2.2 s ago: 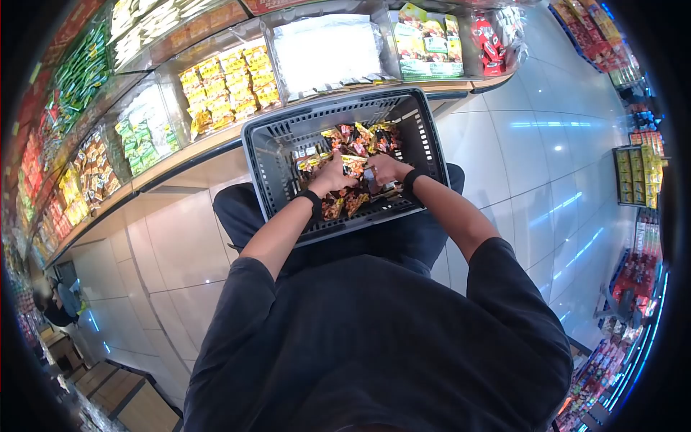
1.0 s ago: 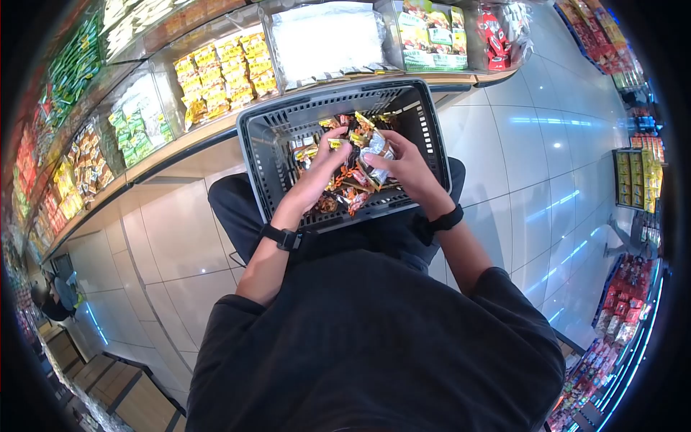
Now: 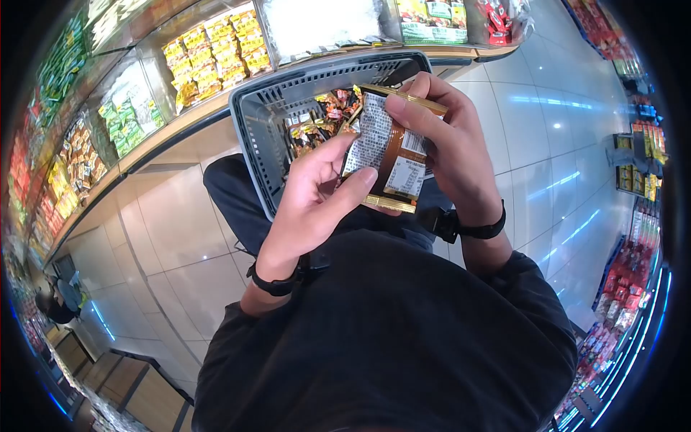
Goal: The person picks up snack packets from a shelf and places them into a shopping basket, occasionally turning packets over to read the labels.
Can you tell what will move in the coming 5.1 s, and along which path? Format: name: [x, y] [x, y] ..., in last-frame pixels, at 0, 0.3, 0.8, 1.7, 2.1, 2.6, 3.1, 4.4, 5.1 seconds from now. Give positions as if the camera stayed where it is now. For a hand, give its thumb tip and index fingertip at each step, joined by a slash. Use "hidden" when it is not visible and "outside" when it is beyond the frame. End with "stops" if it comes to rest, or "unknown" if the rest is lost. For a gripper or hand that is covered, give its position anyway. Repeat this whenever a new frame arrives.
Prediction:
black and orange snack packet: [391, 149] [330, 135] [334, 140] [323, 92] [289, 35] [285, 57] hidden hidden hidden
black and orange snack packet: [344, 122] [344, 122] [344, 122] [344, 122] [344, 122] [344, 122] [344, 122] [401, 147] [405, 138]
left hand: [371, 164]/[381, 144] [315, 102]/[311, 105] [345, 92]/[340, 96] [317, 102]/[325, 100] [281, 100]/[288, 95] [292, 105]/[303, 102] [302, 110]/[304, 111] [376, 157]/[386, 135] [366, 146]/[381, 126]
right hand: [390, 108]/[407, 116] [363, 159]/[371, 162] [344, 178]/[332, 164] [332, 96]/[334, 90] [304, 31]/[297, 29] [291, 60]/[290, 56] [289, 52]/[287, 38] [419, 157]/[393, 77] [429, 103]/[412, 84]

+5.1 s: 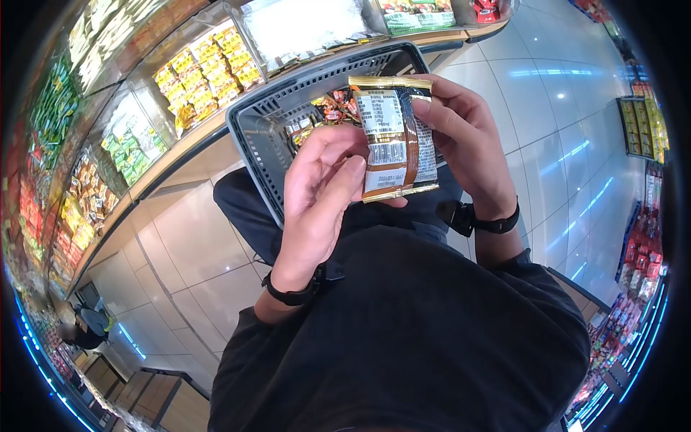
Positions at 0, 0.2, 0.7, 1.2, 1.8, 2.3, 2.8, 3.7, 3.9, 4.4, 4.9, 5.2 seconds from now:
black and orange snack packet: [395, 138] [394, 125] [351, 121] [298, 42] [295, 57] hidden hidden hidden hidden hidden hidden hidden
black and orange snack packet: hidden hidden hidden hidden hidden hidden hidden [375, 111] [368, 122] [346, 151] [347, 154] [374, 123]
black and orange snack packet: hidden hidden hidden hidden hidden hidden hidden [296, 140] [298, 134] [285, 100] [303, 91] [291, 90]
left hand: [352, 155]/[367, 131] [371, 156]/[352, 111] [355, 145]/[362, 116] [302, 138]/[318, 130] [310, 136]/[325, 132] [346, 145]/[326, 120] [340, 155]/[331, 136] [303, 118]/[313, 104] [332, 126]/[325, 107] [335, 103]/[324, 86] [347, 100]/[336, 82] [329, 86]/[315, 77]
right hand: [413, 100]/[395, 81] [409, 102]/[401, 78] [354, 110]/[355, 100] [306, 38]/[295, 34] [301, 64]/[302, 52] [352, 128]/[350, 107] [356, 115]/[352, 102] [405, 111]/[393, 108] [406, 120]/[388, 114] [356, 193]/[347, 190] [353, 202]/[338, 195] [390, 154]/[381, 134]

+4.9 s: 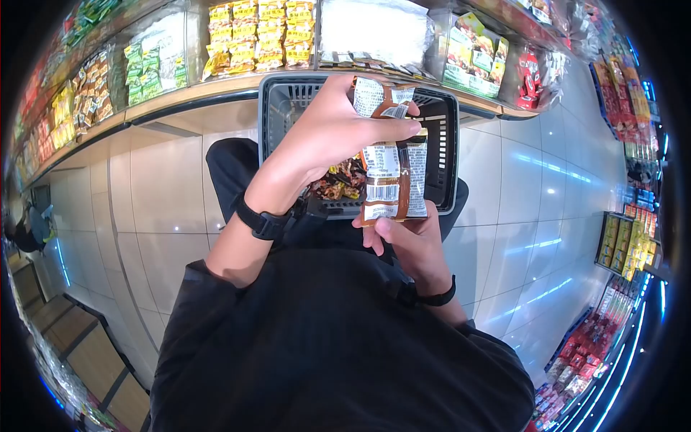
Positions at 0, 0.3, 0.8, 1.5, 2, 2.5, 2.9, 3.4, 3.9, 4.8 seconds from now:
black and orange snack packet: [394, 176] [420, 159] [387, 163] [395, 53] [392, 67] hidden hidden hidden hidden hidden
black and orange snack packet: [382, 100] [363, 92] [352, 143] [345, 151] [353, 154] [358, 153] [397, 161] [411, 175] [402, 175] [385, 154]
left hand: [419, 130]/[413, 109] [401, 108]/[389, 92] [394, 141]/[396, 137] [370, 127]/[370, 132] [364, 121]/[376, 132] [347, 110]/[373, 118] [380, 185]/[375, 180] [393, 203]/[408, 193] [373, 186]/[400, 193] [375, 152]/[381, 139]
right hand: [378, 221]/[364, 208] [423, 192]/[420, 170] [407, 182]/[431, 153] [410, 57]/[398, 46] [397, 73]/[392, 60] [362, 172]/[345, 169] [424, 151]/[416, 154] [431, 149]/[426, 154] [427, 153]/[422, 161] [399, 158]/[389, 144]

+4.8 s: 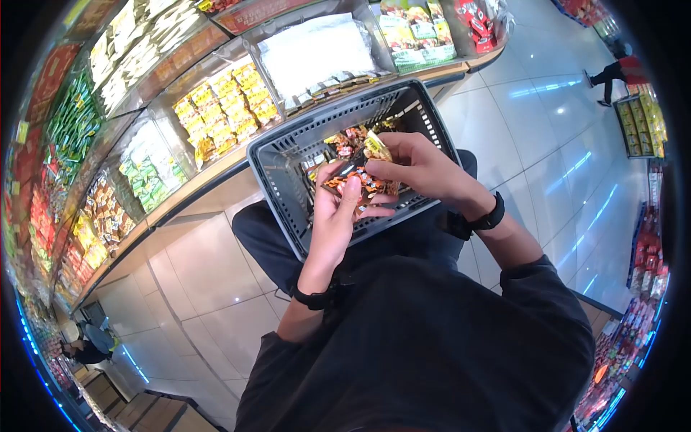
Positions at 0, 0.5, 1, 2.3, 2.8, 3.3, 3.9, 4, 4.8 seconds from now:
black and orange snack packet: [362, 173] [365, 57] [361, 74] hidden hidden hidden hidden hidden hidden
black and orange snack packet: hidden hidden hidden hidden hidden [410, 152] [381, 173] [380, 175] [401, 170]
black and orange snack packet: hidden hidden hidden hidden hidden hidden [355, 172] [349, 175] [365, 212]
left hand: [352, 176]/[355, 161] [361, 111]/[341, 83] [357, 100]/[343, 73] [346, 111]/[345, 82] [403, 193]/[388, 179] [386, 171]/[376, 168] [362, 157]/[361, 144] [355, 159]/[351, 147] [380, 203]/[355, 179]
right hand: [372, 172]/[361, 163] [371, 56]/[366, 51] [375, 67]/[365, 65] [393, 117]/[391, 110] [415, 167]/[408, 143] [413, 163]/[412, 143] [383, 179]/[393, 153] [388, 177]/[395, 152] [407, 156]/[418, 168]

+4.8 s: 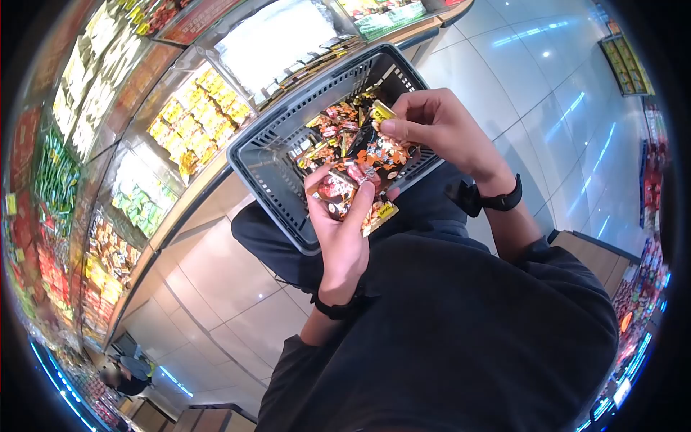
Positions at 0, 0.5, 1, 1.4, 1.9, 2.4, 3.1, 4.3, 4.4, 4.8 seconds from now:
black and orange snack packet: [380, 146] [393, 172] [401, 174] [404, 176] [393, 170] [286, 65] [254, 82] hidden hidden hidden
black and orange snack packet: [351, 198] [341, 191] [327, 224] [332, 228] [328, 207] [315, 195] [302, 196] [310, 192] [312, 192] [345, 180]
left hand: [364, 186]/[333, 165] [335, 177]/[331, 157] [370, 212]/[302, 192] [374, 218]/[308, 196] [356, 199]/[309, 180] [317, 185]/[315, 167] [305, 186]/[299, 171] [269, 182]/[295, 165] [277, 178]/[291, 166] [322, 170]/[320, 159]
right hand: [383, 130]/[399, 140] [421, 150]/[417, 156] [414, 143]/[426, 149] [418, 148]/[429, 148] [412, 144]/[418, 145] [298, 68]/[304, 51] [264, 74]/[252, 78] [279, 137]/[291, 145] [317, 182]/[321, 177] [356, 179]/[349, 174]

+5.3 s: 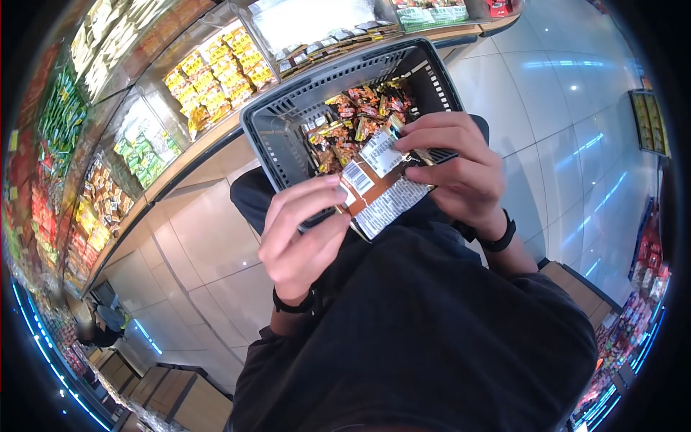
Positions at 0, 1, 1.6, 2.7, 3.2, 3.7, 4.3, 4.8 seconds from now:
black and orange snack packet: [384, 184] [343, 96] [311, 46] hidden hidden hidden hidden hidden
black and orange snack packet: hidden hidden hidden hidden hidden hidden [391, 88] [419, 89]
black and orange snack packet: hidden hidden hidden hidden hidden hidden [369, 124] [340, 119]
left hand: [345, 210]/[344, 213] [329, 143]/[310, 129] [294, 62]/[296, 53] [362, 159]/[352, 131] [366, 157]/[358, 126] [366, 162]/[360, 137] [385, 138]/[371, 107] [337, 116]/[345, 107]
right hand: [416, 172]/[418, 170] [362, 99]/[372, 87] [321, 39]/[312, 39] [373, 165]/[379, 128] [373, 163]/[379, 129] [379, 157]/[378, 136] [387, 110]/[380, 112] [424, 111]/[423, 87]

